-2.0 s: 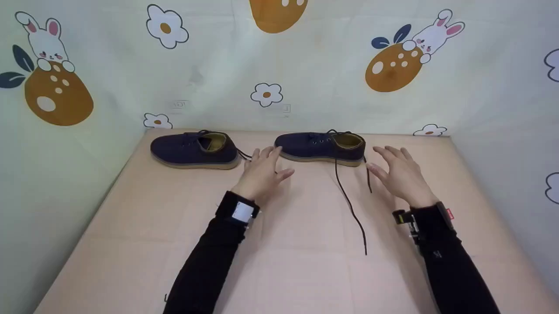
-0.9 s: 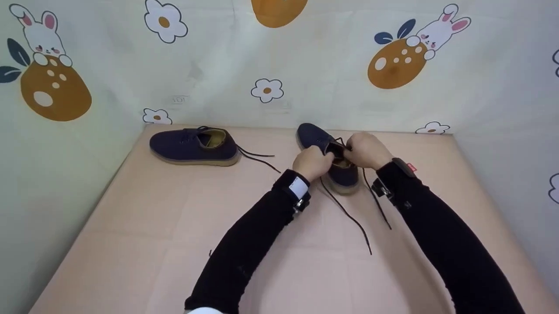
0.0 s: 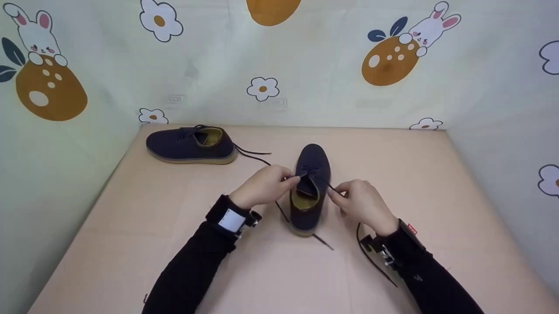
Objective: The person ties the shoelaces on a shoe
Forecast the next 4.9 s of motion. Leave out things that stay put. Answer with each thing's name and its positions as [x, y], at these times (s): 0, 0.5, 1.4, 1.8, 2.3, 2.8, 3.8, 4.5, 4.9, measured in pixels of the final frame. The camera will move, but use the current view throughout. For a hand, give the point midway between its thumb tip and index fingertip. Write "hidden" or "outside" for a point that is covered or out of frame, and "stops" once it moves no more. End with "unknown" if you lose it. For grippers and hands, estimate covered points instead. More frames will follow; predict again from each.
navy blue shoe: [310, 188] [320, 203] [311, 202] stops
dark shoelace: [312, 175] [320, 188] [312, 186] [312, 186] [326, 186] [319, 186] [314, 187] [314, 186] [317, 183]
left hand: [294, 189] [290, 181] [271, 173] [278, 151] [330, 157] [296, 176] [306, 180] [297, 185] [281, 182]
right hand: [327, 199] [345, 178] [353, 188] [363, 187] [367, 187] [373, 184] [327, 197] [344, 198] [392, 173]

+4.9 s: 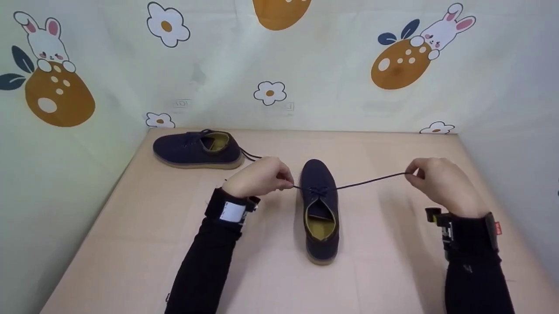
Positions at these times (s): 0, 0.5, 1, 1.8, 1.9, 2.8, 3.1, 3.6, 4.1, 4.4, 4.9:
left hand: [288, 189] [302, 189] [310, 187] [299, 184] [299, 184] [296, 193] [297, 198] [296, 194] [286, 197] [280, 204] [288, 181]
right hand: [403, 180] [373, 190] [337, 183] [332, 195] [327, 197] [335, 200] [335, 203] [345, 192] [357, 194] [362, 203] [359, 199]

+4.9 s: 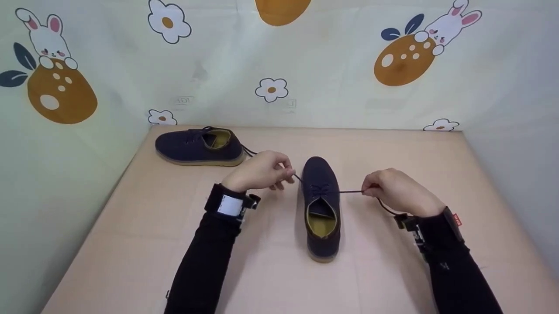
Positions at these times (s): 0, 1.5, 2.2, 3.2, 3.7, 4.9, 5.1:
dark shoelace: [321, 191] [324, 191] [323, 191] [314, 175] [315, 181] stops
left hand: [289, 178] [306, 187] [311, 176] [307, 183] [298, 174] [279, 206] [282, 199]
right hand: [361, 197] [362, 199] [363, 198] [295, 147] [313, 181] [321, 185] [321, 184]

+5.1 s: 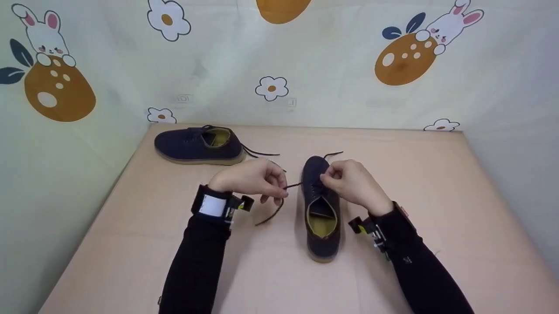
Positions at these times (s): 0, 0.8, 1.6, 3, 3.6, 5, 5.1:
dark shoelace: [315, 182] [316, 179] [320, 184] [320, 187] stops
left hand: [281, 198] [300, 165] [304, 187] [309, 186] [315, 197] [306, 190] [306, 190]
right hand: [321, 184] [320, 184] [320, 183] [320, 185] [320, 180] [326, 201] [330, 199]

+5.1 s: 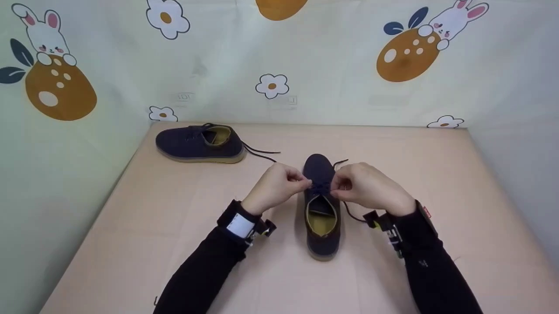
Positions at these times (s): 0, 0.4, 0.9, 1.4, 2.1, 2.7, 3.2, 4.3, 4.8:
right hand: [330, 197] [324, 190] [319, 192] [324, 196] [324, 192] [319, 186] [313, 187] [316, 189] [315, 201]

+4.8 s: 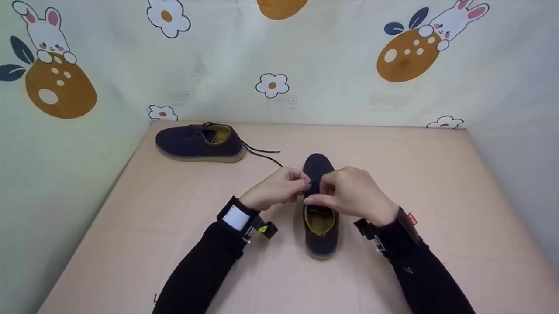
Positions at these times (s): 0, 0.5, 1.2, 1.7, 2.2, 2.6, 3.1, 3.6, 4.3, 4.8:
left hand: [306, 191] [303, 186] [306, 192] [293, 182] [284, 185] [287, 192] [287, 190] [279, 195] [277, 186] [278, 197]
right hand: [315, 201] [330, 187] [334, 196] [341, 191] [353, 194] [345, 193] [353, 180] [357, 191] [355, 181] [355, 201]

